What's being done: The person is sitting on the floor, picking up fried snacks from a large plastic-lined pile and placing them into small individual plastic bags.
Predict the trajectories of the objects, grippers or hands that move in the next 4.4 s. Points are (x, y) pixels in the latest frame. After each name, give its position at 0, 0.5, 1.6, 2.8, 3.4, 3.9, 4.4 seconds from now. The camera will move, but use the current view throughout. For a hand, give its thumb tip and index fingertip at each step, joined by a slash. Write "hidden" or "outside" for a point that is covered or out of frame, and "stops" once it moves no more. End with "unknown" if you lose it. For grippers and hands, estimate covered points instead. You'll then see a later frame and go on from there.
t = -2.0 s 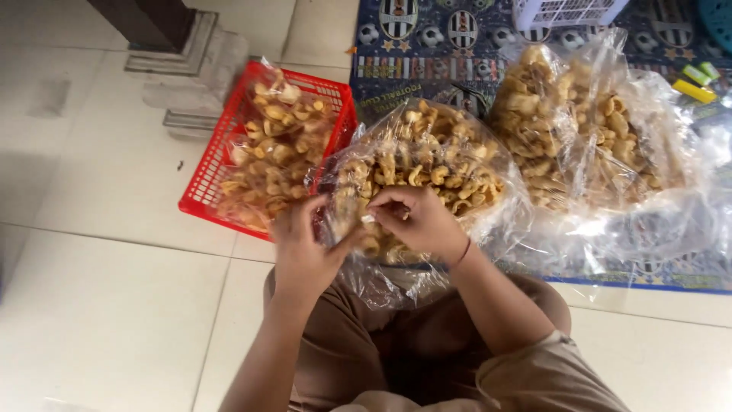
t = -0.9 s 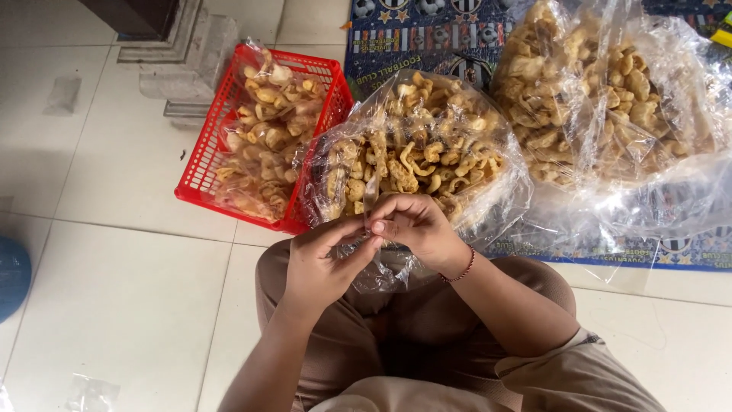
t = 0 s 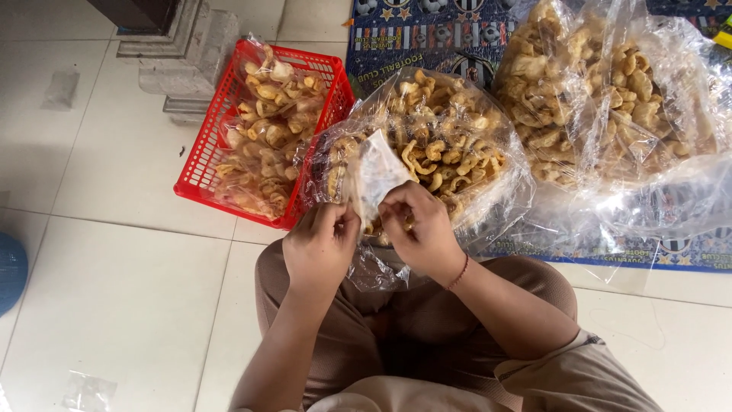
small clear plastic bag: (375, 177) (343, 168) (354, 193) (371, 221) (370, 246) (367, 246) (334, 225)
left hand: (342, 205)/(344, 217) (349, 202)/(348, 208) (387, 240)/(381, 239) (370, 242)/(363, 189) (383, 266)/(372, 215) (377, 261)/(372, 223) (366, 237)/(332, 200)
right hand: (388, 216)/(383, 214) (364, 263)/(357, 204) (375, 210)/(360, 174) (391, 214)/(383, 224) (380, 255)/(372, 245) (380, 259)/(379, 249) (398, 214)/(410, 197)

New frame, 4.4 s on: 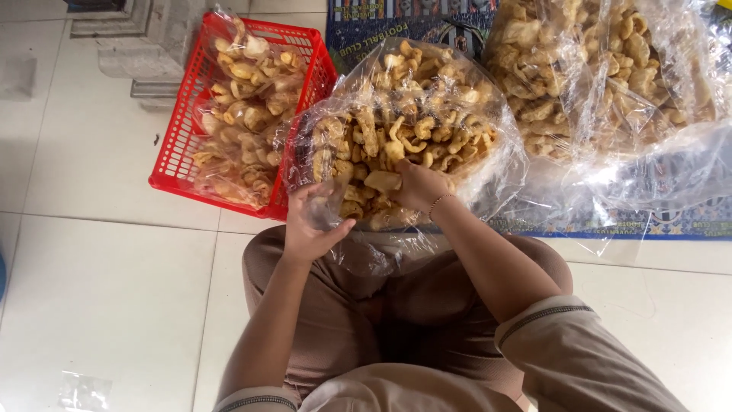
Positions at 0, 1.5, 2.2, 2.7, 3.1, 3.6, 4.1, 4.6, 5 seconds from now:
small clear plastic bag: (321, 208) (342, 213) (342, 181) (316, 196) (321, 208) (307, 198) (304, 197) (296, 195) (314, 193)
flat pale fried snack: (383, 181) (352, 201) (336, 181) (310, 189) (307, 196) (295, 199) (294, 197) (289, 198) (310, 198)
oblong golden fried snack: hidden hidden hidden hidden hidden hidden (405, 171) (343, 197) (323, 191)
left hand: (355, 220)/(318, 183) (365, 221)/(334, 185) (327, 194)/(294, 169) (279, 184)/(297, 190) (295, 186)/(315, 179) (277, 184)/(288, 171) (279, 187)/(288, 175) (268, 188)/(282, 180) (292, 183)/(307, 176)
right hand: (389, 194)/(400, 175) (359, 235)/(343, 206) (371, 199)/(358, 192) (338, 240)/(327, 201) (334, 259)/(324, 211) (399, 163)/(390, 142) (406, 176)/(404, 168) (363, 206)/(364, 193) (352, 219)/(340, 188)

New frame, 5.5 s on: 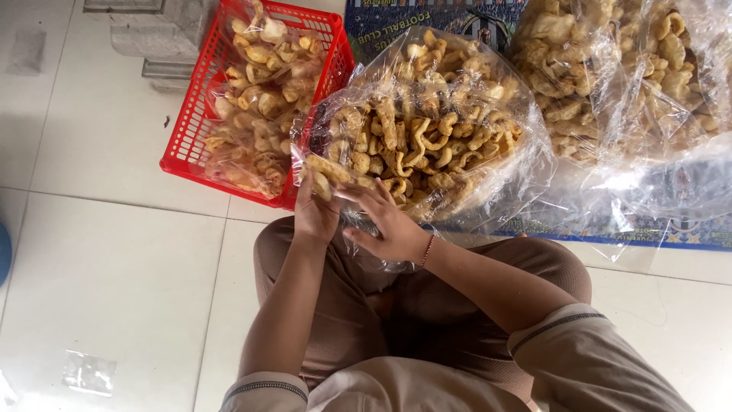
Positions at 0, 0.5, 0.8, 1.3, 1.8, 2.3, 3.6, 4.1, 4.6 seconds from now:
small clear plastic bag: (328, 181) (318, 179) (320, 178) (319, 177) (328, 181) (324, 176) (213, 174) (233, 151) (258, 149)
oblong golden fried snack: (329, 169) (315, 168) (317, 167) (313, 167) (322, 166) (321, 160) hidden hidden hidden
long curved fried snack: (417, 142) (421, 152) (400, 160) (391, 183) (351, 197) (339, 184) hidden hidden hidden
left hand: (306, 173)/(321, 164) (292, 173)/(307, 165) (293, 172)/(308, 165) (289, 174)/(306, 165) (297, 170)/(316, 165) (314, 171)/(331, 166) (222, 167)/(214, 166) (215, 143)/(214, 144) (227, 144)/(219, 144)
right hand: (345, 232)/(337, 193) (411, 158)/(404, 146) (393, 170)/(399, 158) (411, 169)/(400, 157) (373, 194)/(373, 179) (359, 195)/(350, 172) (449, 183)/(445, 170) (478, 214)/(472, 211) (600, 223)/(602, 207)

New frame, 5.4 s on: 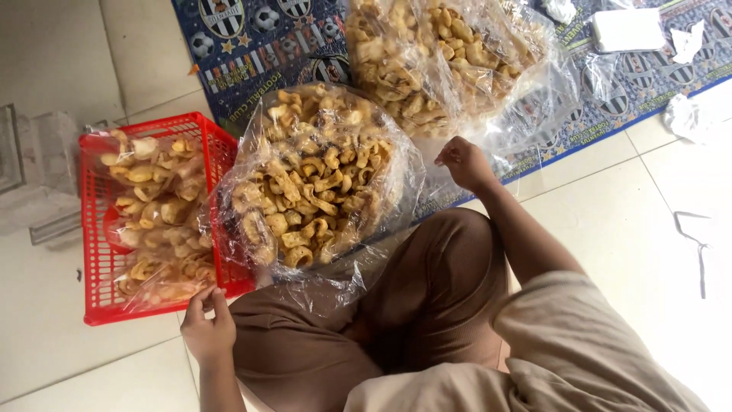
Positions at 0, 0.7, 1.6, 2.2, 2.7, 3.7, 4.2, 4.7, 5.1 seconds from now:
small clear plastic bag: hidden (272, 227) (276, 250) (278, 239) (270, 210) (287, 250) (283, 251) (276, 236) (303, 251)
left hand: (217, 293)/(213, 288) (257, 264)/(262, 260) (282, 263)/(276, 255) (285, 247)/(269, 247) (285, 247)/(280, 240) (290, 256)/(289, 255) (286, 252)/(289, 253) (296, 256)/(297, 264) (292, 248)/(293, 260)
right hand: (444, 158)/(444, 155) (289, 215)/(283, 212) (293, 243)/(269, 251) (294, 245)/(274, 253) (292, 238)/(282, 233) (298, 259)/(280, 248) (297, 257)/(277, 246) (305, 262)/(282, 249) (308, 234)/(297, 230)

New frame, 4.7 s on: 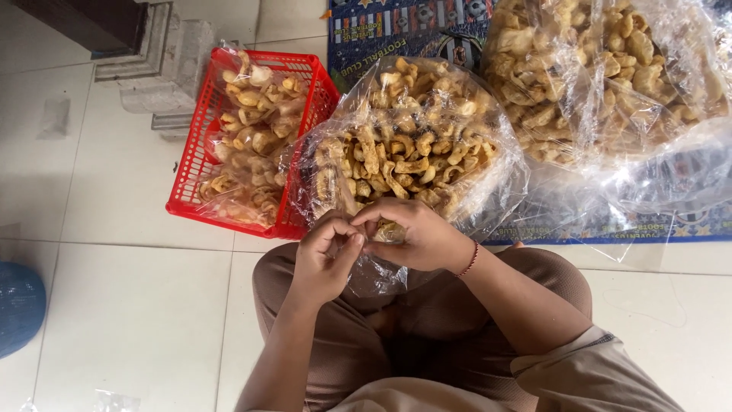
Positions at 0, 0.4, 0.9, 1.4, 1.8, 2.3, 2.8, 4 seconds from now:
small clear plastic bag: (349, 208) (369, 233) (353, 225) (338, 219) (331, 208) (338, 204) (327, 213) (328, 217)
left hand: (361, 237)/(359, 244) (360, 226)/(357, 239) (353, 208)/(342, 209) (353, 215)/(338, 209) (369, 223)/(353, 215) (378, 241)/(378, 227) (306, 186)/(296, 177) (331, 196)/(335, 187)
right hand: (368, 248)/(350, 225) (381, 218)/(372, 210) (374, 230)/(357, 213) (356, 243)/(348, 201) (366, 219)/(344, 201) (368, 232)/(351, 234) (359, 240)/(336, 218) (350, 269)/(335, 219)

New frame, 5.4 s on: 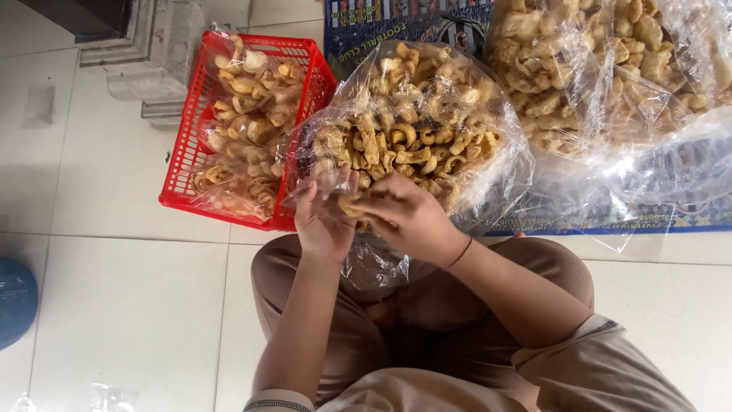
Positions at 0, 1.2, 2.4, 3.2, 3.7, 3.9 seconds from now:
small clear plastic bag: (329, 197) (310, 202) (312, 191) (326, 167) (343, 167) (350, 168)
small curled fried snack: (349, 206) (301, 208) (302, 199) (319, 171) (327, 155) (336, 153)
long golden fried snack: (392, 166) (392, 166) (392, 166) (400, 149) (373, 172) (380, 165)
left hand: (309, 180)/(322, 173) (275, 190)/(293, 166) (276, 192)/(291, 173) (289, 160)/(302, 136) (317, 155)/(319, 131) (322, 157)/(320, 135)
right hand: (368, 211)/(353, 200) (352, 259)/(338, 243) (389, 203)/(374, 184) (426, 162)/(418, 141) (395, 188)/(399, 176) (395, 186)/(406, 179)

